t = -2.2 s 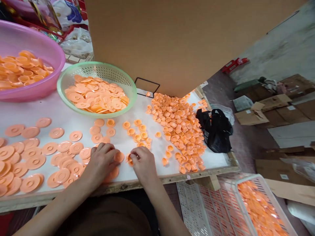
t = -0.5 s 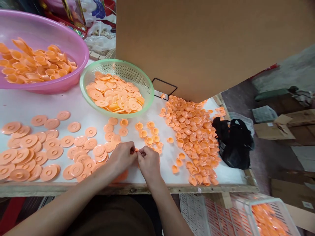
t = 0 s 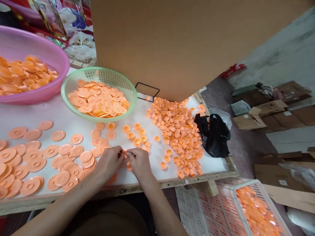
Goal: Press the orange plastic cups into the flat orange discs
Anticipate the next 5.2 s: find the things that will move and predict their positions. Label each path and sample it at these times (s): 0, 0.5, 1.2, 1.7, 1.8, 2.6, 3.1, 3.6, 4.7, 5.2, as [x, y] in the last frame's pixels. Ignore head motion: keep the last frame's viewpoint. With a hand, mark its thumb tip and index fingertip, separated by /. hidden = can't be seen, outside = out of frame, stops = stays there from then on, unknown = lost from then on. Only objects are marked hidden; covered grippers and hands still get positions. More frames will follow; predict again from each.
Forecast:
small orange cup: [125, 154] [140, 150] hidden hidden hidden hidden hidden hidden hidden hidden
small orange cup: hidden [152, 142] [134, 148] [134, 149] [133, 149] hidden hidden hidden hidden hidden
flat orange disc: hidden [117, 153] [132, 148] [133, 150] [132, 150] hidden hidden hidden hidden hidden
small orange cup: hidden hidden hidden hidden hidden [121, 153] [117, 154] [121, 154] [117, 156] [127, 147]
left hand: [122, 153]/[122, 158] [109, 150]/[115, 148] [130, 147]/[129, 150] [131, 147]/[130, 151] [130, 145]/[129, 150] [114, 157]/[115, 154] [115, 156]/[114, 155] [115, 156]/[114, 156] [113, 154]/[114, 157] [120, 148]/[124, 147]
right hand: [133, 150]/[129, 152] [150, 143]/[151, 139] [138, 148]/[135, 150] [138, 147]/[134, 150] [137, 148]/[134, 149] [119, 152]/[117, 151] [116, 149]/[114, 153] [121, 150]/[118, 154] [120, 152]/[116, 156] [158, 149]/[156, 146]

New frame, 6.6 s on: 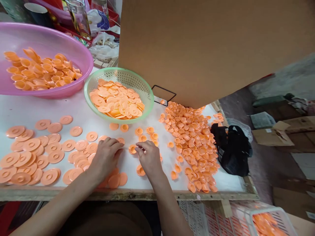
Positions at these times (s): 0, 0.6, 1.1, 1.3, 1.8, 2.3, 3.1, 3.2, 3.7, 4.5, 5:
flat orange disc: [121, 141] [134, 146] hidden hidden hidden hidden hidden hidden hidden hidden hidden
small orange cup: hidden hidden hidden [170, 145] [131, 140] [124, 142] [122, 143] [122, 144] [136, 153] [136, 153] hidden
small orange cup: hidden hidden hidden hidden hidden hidden hidden hidden hidden [161, 159] [121, 144]
left hand: [121, 147]/[125, 147] [133, 147]/[131, 152] [116, 147]/[119, 144] [118, 152]/[121, 148] [119, 148]/[119, 144] [119, 147]/[119, 145] [119, 141]/[122, 144] [120, 141]/[122, 144] [120, 142]/[122, 149] [121, 141]/[122, 146] [119, 146]/[120, 145]
right hand: [139, 147]/[136, 145] [137, 146]/[134, 148] [168, 144]/[167, 139] [166, 143]/[167, 141] [128, 143]/[126, 138] [127, 143]/[122, 143] [122, 147]/[118, 150] [122, 147]/[118, 150] [158, 156]/[153, 149] [162, 162]/[160, 158] [124, 142]/[121, 143]

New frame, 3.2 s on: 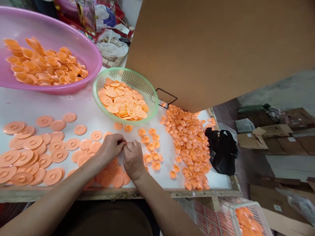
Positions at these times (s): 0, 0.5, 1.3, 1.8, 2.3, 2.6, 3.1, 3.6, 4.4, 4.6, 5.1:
small orange cup: [125, 143] [139, 152] [139, 152] hidden hidden hidden hidden hidden hidden hidden hidden
small orange cup: hidden hidden [163, 159] [124, 143] [124, 143] [122, 143] [132, 139] [132, 139] hidden hidden hidden
small orange cup: hidden hidden hidden hidden hidden hidden [176, 166] [153, 152] [122, 143] [123, 141] [119, 141]
flat orange disc: hidden hidden hidden hidden hidden hidden [113, 134] [121, 142] [117, 142] stops
left hand: [124, 140]/[126, 143] [125, 141]/[126, 148] [126, 141]/[126, 145] [123, 145]/[124, 144] [122, 144]/[124, 145] [123, 144]/[125, 145] [113, 133]/[114, 131] [117, 143]/[121, 140] [114, 143]/[114, 145] [117, 144]/[114, 146] [113, 142]/[116, 145]
right hand: [126, 147]/[122, 149] [162, 155]/[157, 149] [165, 161]/[163, 158] [129, 141]/[125, 143] [127, 142]/[124, 144] [127, 141]/[123, 145] [179, 167]/[178, 163] [155, 152]/[153, 151] [125, 139]/[122, 141] [126, 138]/[123, 140] [122, 138]/[121, 140]

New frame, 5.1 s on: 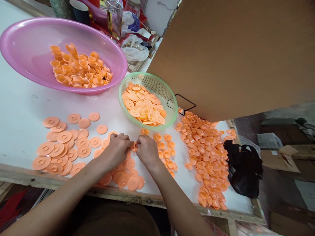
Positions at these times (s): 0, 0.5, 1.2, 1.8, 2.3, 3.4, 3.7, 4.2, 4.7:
small orange cup: [136, 145] [134, 145] [150, 153] [157, 168] [156, 146] [156, 146] hidden hidden hidden
flat orange disc: [134, 146] [133, 146] [149, 156] [158, 170] hidden hidden hidden hidden hidden
small orange cup: hidden hidden hidden hidden [188, 166] [177, 160] [142, 149] [138, 146] [136, 147]
left hand: [131, 145]/[133, 149] [134, 147]/[134, 150] [148, 156]/[147, 150] [157, 168]/[165, 166] [149, 142]/[147, 139] [138, 151]/[138, 155] [136, 151]/[138, 149] [138, 148]/[139, 149] [139, 148]/[138, 153]
right hand: [139, 142]/[137, 144] [135, 146]/[135, 144] [150, 160]/[150, 152] [157, 171]/[157, 167] [197, 171]/[193, 165] [181, 162]/[181, 166] [150, 151]/[148, 151] [143, 148]/[141, 151] [141, 148]/[139, 150]

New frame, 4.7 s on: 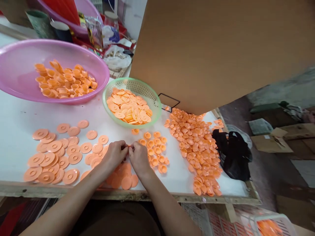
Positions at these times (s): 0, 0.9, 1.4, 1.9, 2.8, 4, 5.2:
small orange cup: [129, 149] [136, 158] [139, 141] [139, 141] hidden hidden hidden
flat orange disc: [128, 149] [141, 161] hidden hidden hidden hidden hidden
small orange cup: hidden hidden hidden [199, 161] [136, 155] [138, 156] [141, 156]
flat orange disc: hidden hidden hidden [131, 164] [134, 157] [138, 159] hidden
left hand: [128, 147]/[128, 152] [142, 162]/[143, 160] unknown
right hand: [132, 147]/[130, 150] [141, 161]/[141, 159] [194, 156]/[193, 151] [196, 159]/[196, 158] [141, 153]/[137, 153] [144, 158]/[139, 158] [196, 161]/[193, 161]

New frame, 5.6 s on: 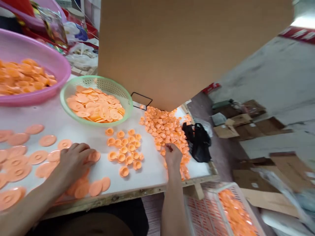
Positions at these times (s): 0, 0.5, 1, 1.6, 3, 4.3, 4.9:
small orange cup: hidden [166, 154] [105, 158] [99, 153] [117, 172] hidden hidden
flat orange disc: [95, 156] [100, 158] [100, 159] [97, 155] [115, 174] hidden hidden
bunch of assembled orange cups: [126, 151] [126, 151] [126, 151] [126, 151] [126, 151] [130, 148] [134, 130]
left hand: [95, 155]/[97, 154] [97, 158]/[100, 156] [98, 159]/[101, 156] [96, 156]/[100, 154] [115, 175]/[119, 166] [127, 153]/[133, 142] [130, 133]/[137, 122]
right hand: [167, 147]/[164, 145] [167, 152]/[165, 151] [109, 153]/[105, 156] [105, 154]/[101, 157] [121, 171]/[118, 166] [131, 152]/[133, 142] [139, 134]/[142, 122]

